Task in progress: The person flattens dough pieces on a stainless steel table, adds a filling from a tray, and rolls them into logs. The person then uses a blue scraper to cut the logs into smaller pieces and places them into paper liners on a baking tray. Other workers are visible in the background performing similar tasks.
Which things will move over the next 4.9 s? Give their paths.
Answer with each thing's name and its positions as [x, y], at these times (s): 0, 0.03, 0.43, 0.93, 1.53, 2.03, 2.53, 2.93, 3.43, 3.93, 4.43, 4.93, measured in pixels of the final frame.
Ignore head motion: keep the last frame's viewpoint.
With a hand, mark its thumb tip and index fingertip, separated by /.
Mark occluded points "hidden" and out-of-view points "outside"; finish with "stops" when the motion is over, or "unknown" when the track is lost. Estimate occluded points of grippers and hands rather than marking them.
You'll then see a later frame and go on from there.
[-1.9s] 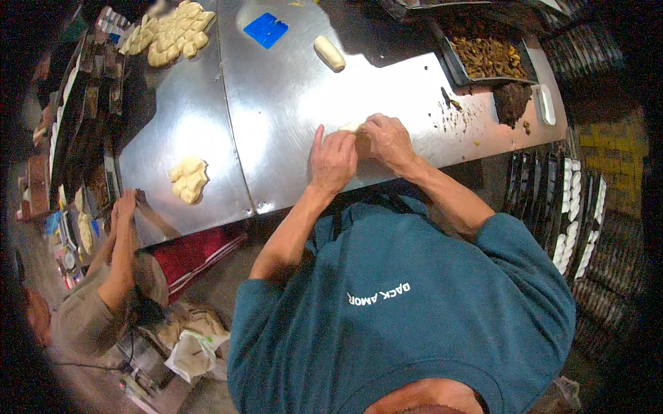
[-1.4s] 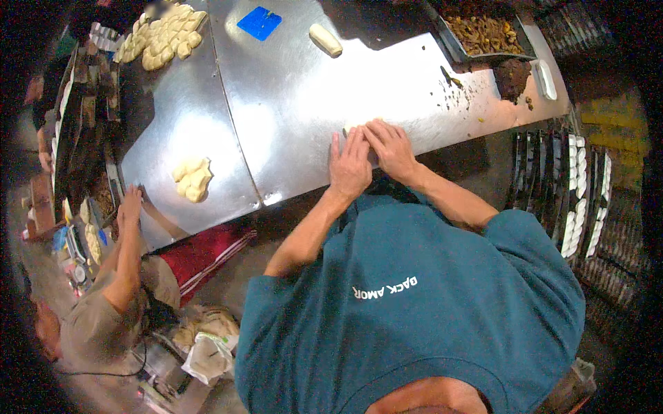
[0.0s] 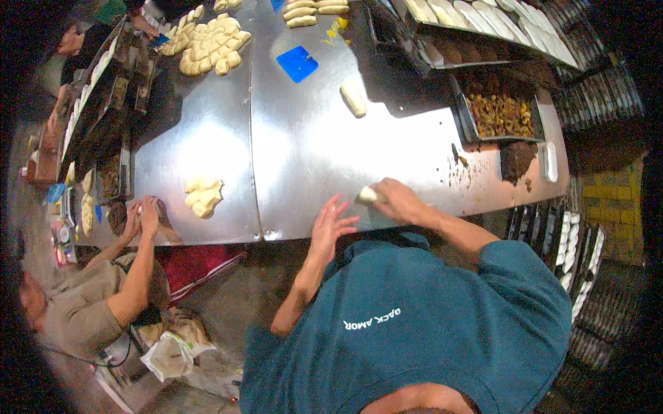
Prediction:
dough piece: [372, 196] [375, 183] [365, 95] stops
dough piece: hidden hidden hidden [220, 172] [226, 163] [299, 147] [340, 150] [323, 148] [523, 169] [369, 164] stops
bit of dark brown filling: [455, 153] [455, 153] [455, 153] [455, 153] [455, 153] [455, 153] [455, 153] [455, 153] [455, 153] [455, 151] [372, 137] [369, 144]
left hand: [332, 205]/[336, 196] [330, 205]/[333, 196] [315, 230]/[317, 224] [229, 229]/[235, 231] [228, 192]/[194, 184] [282, 151]/[298, 148] [336, 145]/[330, 130] [308, 132]/[317, 144] [335, 176]/[336, 171] [388, 212]/[389, 183] [396, 234]/[405, 206] [396, 229]/[401, 204]
right hand: [374, 200]/[373, 183] [374, 189]/[376, 174] [363, 89]/[364, 84] [215, 167]/[221, 158] [217, 157]/[219, 157] [316, 155]/[295, 148] [343, 137]/[342, 134] [341, 116]/[336, 141] [460, 154]/[470, 145] [452, 154]/[456, 152] [382, 146]/[379, 140] [392, 159]/[388, 149]

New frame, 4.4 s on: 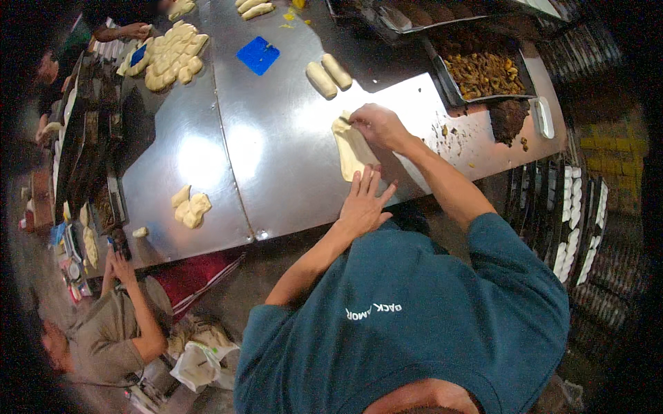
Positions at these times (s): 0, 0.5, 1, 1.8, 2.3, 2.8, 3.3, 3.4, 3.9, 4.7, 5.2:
yellow-brown filling slice: hidden hidden hidden [426, 92] [338, 124] [347, 125] [342, 125] [342, 125] [342, 125] hidden hidden
left hand: [390, 212]/[395, 182] [389, 208]/[390, 181] [344, 195]/[339, 175] [385, 194]/[378, 170] [323, 160]/[315, 146] [341, 132]/[344, 121] [339, 170]/[337, 154] [356, 187]/[355, 170] [328, 143]/[319, 129] [339, 122]/[338, 120] [348, 166]/[350, 153]
right hand: [360, 124]/[356, 119] [373, 136]/[367, 126] [518, 81]/[521, 83] [434, 100]/[428, 91] [354, 120]/[349, 116] [485, 215]/[488, 214] [506, 124]/[510, 124] [504, 125]/[507, 125] [363, 128]/[359, 118] [347, 117]/[344, 111] [364, 157]/[356, 139]

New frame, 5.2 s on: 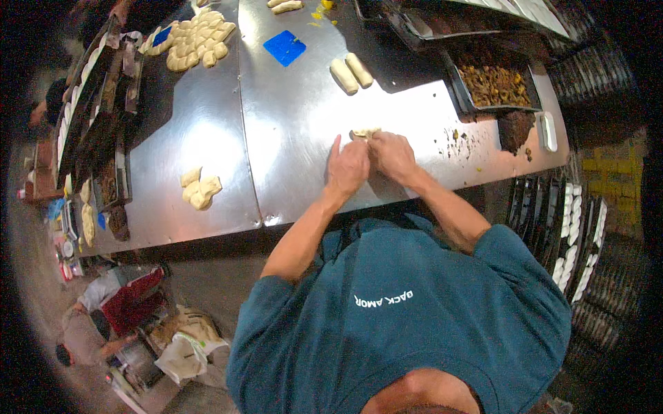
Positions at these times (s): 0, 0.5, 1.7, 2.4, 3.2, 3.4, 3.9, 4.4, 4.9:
dough piece: [365, 138] [372, 147] [363, 161] [373, 151] [325, 81] stops
dough piece: hidden hidden hidden hidden [215, 181] [212, 184] [289, 154] [327, 142] [308, 129]
left hand: [363, 160]/[366, 147] [361, 159]/[366, 139] [367, 193]/[368, 182] [347, 168]/[344, 157] [217, 214]/[212, 211] [213, 203]/[200, 190] [261, 180]/[258, 172] [317, 130]/[326, 128] [282, 108]/[292, 119]
right hand: [379, 152]/[372, 135] [379, 152]/[374, 135] [364, 148]/[361, 138] [379, 159]/[378, 139] [228, 165]/[227, 154] [213, 184]/[215, 174] [287, 155]/[294, 149] [330, 132]/[334, 121] [332, 86]/[322, 118]

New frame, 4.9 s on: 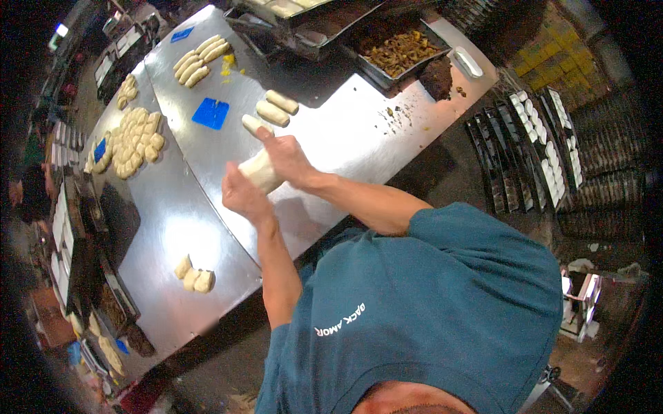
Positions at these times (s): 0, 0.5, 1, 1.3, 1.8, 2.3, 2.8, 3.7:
dough piece: [261, 172] [321, 114] [320, 166] [317, 166] [314, 163] [313, 166] stops
bit of dark brown filling: hidden hidden hidden hidden [457, 95] [388, 117] [312, 140] [304, 153]
left hand: [231, 166]/[244, 172] [284, 177]/[282, 171] [325, 162]/[305, 143] [323, 165]/[302, 146] [317, 179]/[299, 159] [330, 192]/[312, 170] [365, 196]/[354, 169] [304, 206]/[294, 198]
right hand: [262, 126]/[269, 157] [314, 154]/[317, 137] [437, 70]/[443, 66] [431, 75]/[434, 70] [459, 95]/[459, 90] [391, 116]/[391, 116] [314, 142]/[310, 135] [396, 74]/[397, 73]

